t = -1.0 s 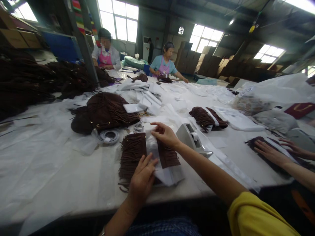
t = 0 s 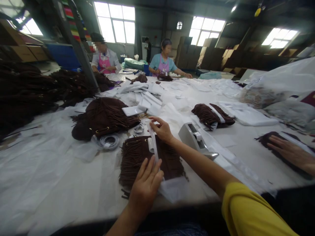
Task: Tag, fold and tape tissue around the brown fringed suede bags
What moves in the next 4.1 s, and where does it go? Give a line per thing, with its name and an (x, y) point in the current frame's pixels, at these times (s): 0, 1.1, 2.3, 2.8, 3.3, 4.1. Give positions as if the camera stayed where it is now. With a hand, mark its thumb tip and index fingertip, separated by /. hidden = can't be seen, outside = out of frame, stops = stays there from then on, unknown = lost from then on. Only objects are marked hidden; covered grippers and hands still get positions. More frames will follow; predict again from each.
brown fringed suede bag: (149, 163) (152, 164) (151, 162) (146, 155) (148, 153) (152, 155)
white tissue strip: (154, 146) (152, 150) (148, 152) (142, 146) (149, 147) (155, 149)
left hand: (159, 177)/(163, 175) (156, 184)/(163, 168) (147, 184)/(156, 172) (149, 176)/(151, 160) (153, 167)/(156, 149) (156, 168)/(161, 151)
right hand: (150, 124)/(148, 119) (150, 138)/(145, 136) (157, 134)/(156, 132) unknown

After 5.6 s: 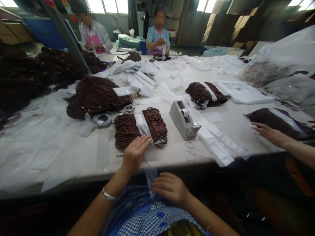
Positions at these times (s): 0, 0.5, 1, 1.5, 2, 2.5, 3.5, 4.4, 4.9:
brown fringed suede bag: (141, 128) (141, 129) (141, 131) (140, 131) (139, 131) (136, 133) stops
white tissue strip: (146, 147) (148, 155) (149, 156) (150, 159) (146, 153) (141, 133) stops
left hand: (141, 147)/(152, 139) (142, 148)/(151, 141) (144, 148)/(148, 142) (142, 151)/(148, 144) (140, 154)/(145, 148) (143, 152)/(140, 142) (146, 144)/(145, 132) stops
right hand: (158, 192)/(153, 191) (159, 196)/(154, 194) (163, 210)/(159, 208) (172, 212)/(167, 209) (162, 197)/(155, 194) (135, 116)/(133, 115) (138, 121)/(137, 116) (192, 118)/(191, 121) (201, 129)/(200, 131)

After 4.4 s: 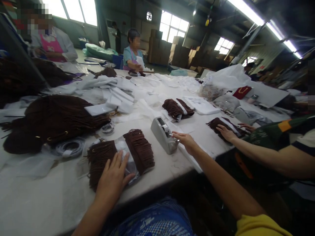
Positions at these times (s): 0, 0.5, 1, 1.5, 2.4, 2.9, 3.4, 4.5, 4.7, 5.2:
white tissue strip: (125, 156) (126, 156) (126, 155) (126, 155) (127, 156) (127, 160) (126, 161) (129, 161) (129, 163) (129, 156)
piece of clear tape: hidden (177, 142) (176, 145) (159, 152) (118, 138) hidden hidden hidden hidden hidden
left hand: (130, 170)/(128, 154) (130, 170)/(128, 155) (131, 170)/(127, 155) (130, 171)/(128, 154) (133, 175)/(128, 155) (124, 180)/(118, 162) (95, 142)/(98, 137) (103, 151)/(111, 149) (105, 150)/(108, 149) (103, 147)/(105, 151)
right hand: (173, 134)/(171, 136) (181, 144)/(180, 145) (177, 147)/(177, 148) (161, 153)/(159, 153) (120, 139)/(119, 134) (125, 146)/(120, 138) (126, 160)/(122, 151) (107, 148)/(111, 147) (109, 147)/(114, 146) (108, 140)/(115, 145)

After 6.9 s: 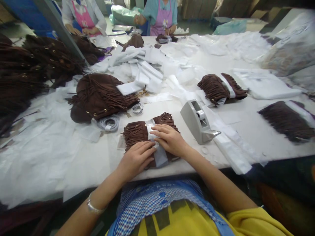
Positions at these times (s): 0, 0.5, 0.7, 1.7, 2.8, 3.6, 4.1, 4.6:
brown fringed suede bag: (151, 140) (154, 147) (154, 145) (155, 144) stops
left hand: (152, 158)/(157, 152) (133, 168)/(139, 159) (145, 165)/(147, 153) (139, 159)/(144, 154) (115, 162)/(112, 163) (136, 146)/(142, 141) (130, 137)/(140, 133) (117, 140)/(128, 135)
right hand: (155, 138)/(149, 133) (164, 158)/(157, 153) (167, 163)/(160, 158) (161, 155)/(155, 148) stops

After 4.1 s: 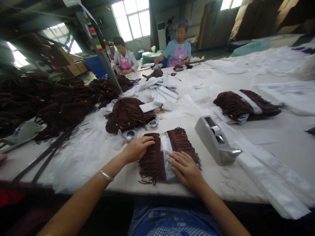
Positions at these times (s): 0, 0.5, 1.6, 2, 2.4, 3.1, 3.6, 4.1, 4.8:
left hand: (145, 147)/(153, 144) (135, 149)/(144, 145) (134, 149)/(143, 145) (129, 148)/(132, 149) (149, 157)/(152, 146) (158, 152)/(160, 145) (157, 152)/(160, 146) (155, 162)/(160, 156) (132, 174)/(138, 171)
right hand: (173, 168)/(167, 160) (174, 167)/(167, 160) (174, 167)/(167, 160) (174, 168)/(167, 160) (183, 166)/(178, 156) (185, 135)/(185, 133) (176, 130)/(173, 130) (180, 147)/(177, 146) (210, 169)/(204, 169)

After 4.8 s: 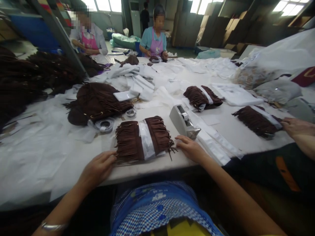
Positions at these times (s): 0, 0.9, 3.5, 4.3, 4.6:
brown fringed suede bag: (144, 138) (145, 141) (206, 92) stops
white tissue strip: (146, 138) (147, 141) (212, 90) stops
brown fringed suede bag: (99, 100) (99, 100) (104, 98) (126, 111) (150, 144)
left hand: (111, 163)/(117, 160) (149, 167)/(154, 166) (93, 87)/(86, 84) (145, 90)/(155, 93) (168, 131)/(180, 126)
right hand: (181, 146)/(176, 147) (142, 121)/(141, 120) (157, 114)/(162, 120) (136, 114)/(145, 99) (150, 155)/(150, 149)

